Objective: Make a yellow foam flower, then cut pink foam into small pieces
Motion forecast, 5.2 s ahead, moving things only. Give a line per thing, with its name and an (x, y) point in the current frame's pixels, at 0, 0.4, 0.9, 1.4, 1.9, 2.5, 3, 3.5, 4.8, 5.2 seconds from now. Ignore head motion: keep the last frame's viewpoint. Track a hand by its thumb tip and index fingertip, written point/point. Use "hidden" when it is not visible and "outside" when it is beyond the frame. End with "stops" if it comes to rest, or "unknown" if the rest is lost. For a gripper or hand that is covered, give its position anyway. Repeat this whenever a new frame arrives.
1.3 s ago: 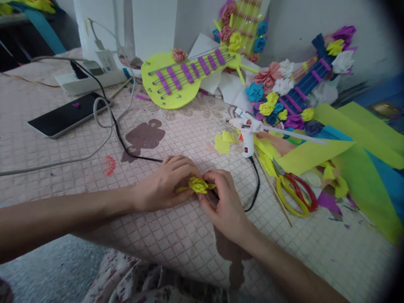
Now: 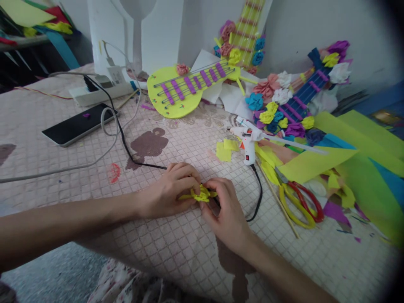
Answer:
left hand: (196, 197)/(197, 196) (196, 198)/(198, 197) (196, 197)/(195, 197) (198, 198)/(200, 196) (199, 197)/(199, 197) (198, 198)/(199, 193) (198, 198)/(200, 197) (199, 196)/(198, 198) (200, 199)/(203, 194) (201, 207)/(202, 190)

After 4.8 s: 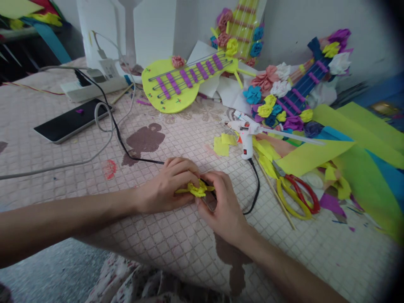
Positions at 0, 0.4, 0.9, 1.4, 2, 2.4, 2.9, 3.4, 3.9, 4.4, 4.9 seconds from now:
thin wooden skewer: (276, 197) (276, 197) (276, 197) (283, 192) (234, 195) (247, 184) (231, 182) (220, 176) (236, 169) (238, 169) (239, 179)
black glue gun power cord: (160, 162) (160, 162) (160, 162) (160, 162) (160, 162) (192, 147) (195, 148) stops
left hand: (197, 193)/(199, 189) (197, 202)/(199, 184) (176, 164)/(183, 157) (173, 196)/(177, 188) (179, 188)/(181, 193) (180, 176)/(184, 180) (189, 156)/(191, 159) (185, 154)/(184, 155) (213, 171)/(216, 169) (216, 173)/(217, 176) (217, 172)/(214, 174)
right hand: (201, 199)/(200, 178) (203, 201)/(204, 178) (269, 175)/(271, 176) (277, 182)/(279, 185) (225, 199)/(226, 200) (235, 178)/(236, 180) (228, 184)/(227, 188) (214, 179)/(214, 182) (224, 170)/(224, 173) (226, 169)/(224, 172) (229, 179)/(227, 182)

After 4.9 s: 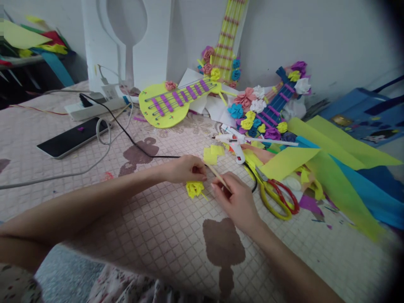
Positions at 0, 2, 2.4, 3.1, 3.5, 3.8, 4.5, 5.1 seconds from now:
thin wooden skewer: (224, 184) (230, 208) (232, 208) (236, 192) (236, 191) (237, 191) (236, 189) (231, 198)
left hand: (206, 180)/(203, 181) (138, 89)/(140, 94) (157, 101)/(155, 106) (187, 136)/(186, 136) (199, 120)/(195, 125) (191, 132)/(198, 120) (189, 136)/(188, 129) (188, 163)/(190, 162)
right hand: (215, 185)/(214, 188) (227, 210)/(225, 214) (230, 211)/(230, 217) (228, 191)/(227, 196) (232, 191)/(232, 198) (232, 192)/(232, 198) (231, 191)/(232, 198) (224, 205)/(228, 205)

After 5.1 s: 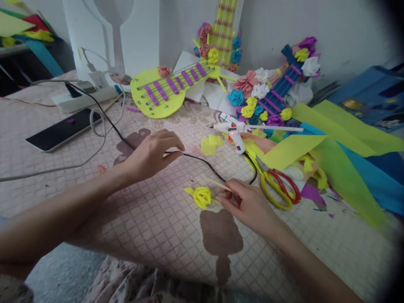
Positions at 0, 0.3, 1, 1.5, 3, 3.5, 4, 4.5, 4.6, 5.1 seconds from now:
yellow foam flower: (202, 197) (202, 197) (205, 187) (209, 181) (210, 183) (210, 184) (213, 182) (210, 185) stops
thin wooden skewer: (229, 189) (223, 194) (226, 189) (230, 182) (223, 177) (230, 186) (218, 190) (221, 187) stops
left hand: (183, 154)/(185, 153) (186, 189)/(191, 183) (192, 184)/(191, 183) (196, 185)/(195, 181) (197, 190)/(202, 193) (198, 184)/(202, 186) (204, 185)/(206, 185) (202, 185)/(205, 186) (201, 185)/(203, 187) (204, 184)/(200, 187)
right hand: (221, 196)/(225, 196) (221, 203)/(225, 205) (223, 193)/(224, 198) (226, 184)/(226, 188) (219, 181)/(219, 184) (225, 189)/(221, 180) (220, 193)/(215, 195) (218, 192)/(215, 188) (222, 190)/(216, 186) (225, 191)/(215, 187)

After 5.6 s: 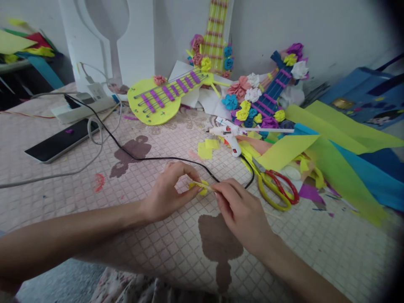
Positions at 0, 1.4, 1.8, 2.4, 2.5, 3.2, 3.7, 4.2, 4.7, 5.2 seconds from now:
yellow foam flower: (202, 188) (205, 191) (204, 200) (204, 196) (204, 197) (203, 194) (199, 182) (199, 185) (198, 194) (199, 193)
left hand: (198, 186)/(197, 181) (200, 197)/(205, 195) (201, 194)/(202, 193) (202, 195)/(203, 193) (201, 194)/(202, 193) (202, 193)/(200, 193) (194, 183)/(196, 184) (193, 189)/(196, 190) (198, 190)/(199, 188) (199, 191)/(197, 185)
right hand: (220, 194)/(212, 193) (213, 197)/(209, 200) (214, 196)/(210, 198) (212, 197)/(209, 195) (213, 197)/(211, 196) (212, 198)/(209, 195) (214, 191)/(213, 195) (206, 196)/(205, 194) (205, 193)/(206, 198) (210, 192)/(207, 194)

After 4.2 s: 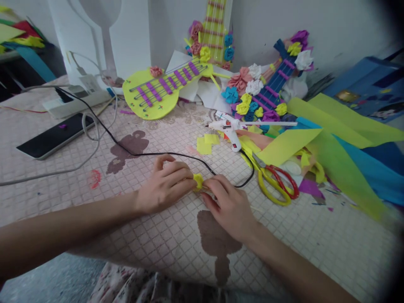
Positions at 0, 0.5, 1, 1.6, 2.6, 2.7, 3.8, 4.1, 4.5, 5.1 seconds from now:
yellow foam flower: (198, 181) (197, 190) (198, 189) (196, 188) (196, 193) (197, 190) (197, 188) (198, 189) (195, 170) (189, 178)
thin wooden skewer: (212, 194) (218, 195) (220, 193) (220, 194) (219, 193) (220, 193) (219, 195) (220, 193) (210, 186) (205, 198)
left hand: (191, 185)/(194, 186) (197, 186)/(197, 184) (197, 187)/(195, 181) (198, 189)/(197, 184) (198, 191)/(198, 186) (198, 192)/(198, 185) (197, 188)/(196, 186) (199, 183)/(197, 185) (188, 171)/(195, 175) (179, 183)/(187, 186)
right hand: (205, 192)/(204, 190) (204, 189)/(205, 193) (209, 188)/(205, 190) (208, 189)/(204, 186) (208, 190)/(203, 193) (207, 189)/(204, 192) (207, 190)/(205, 195) (208, 189)/(205, 192) (209, 185)/(203, 182) (205, 198)/(202, 202)

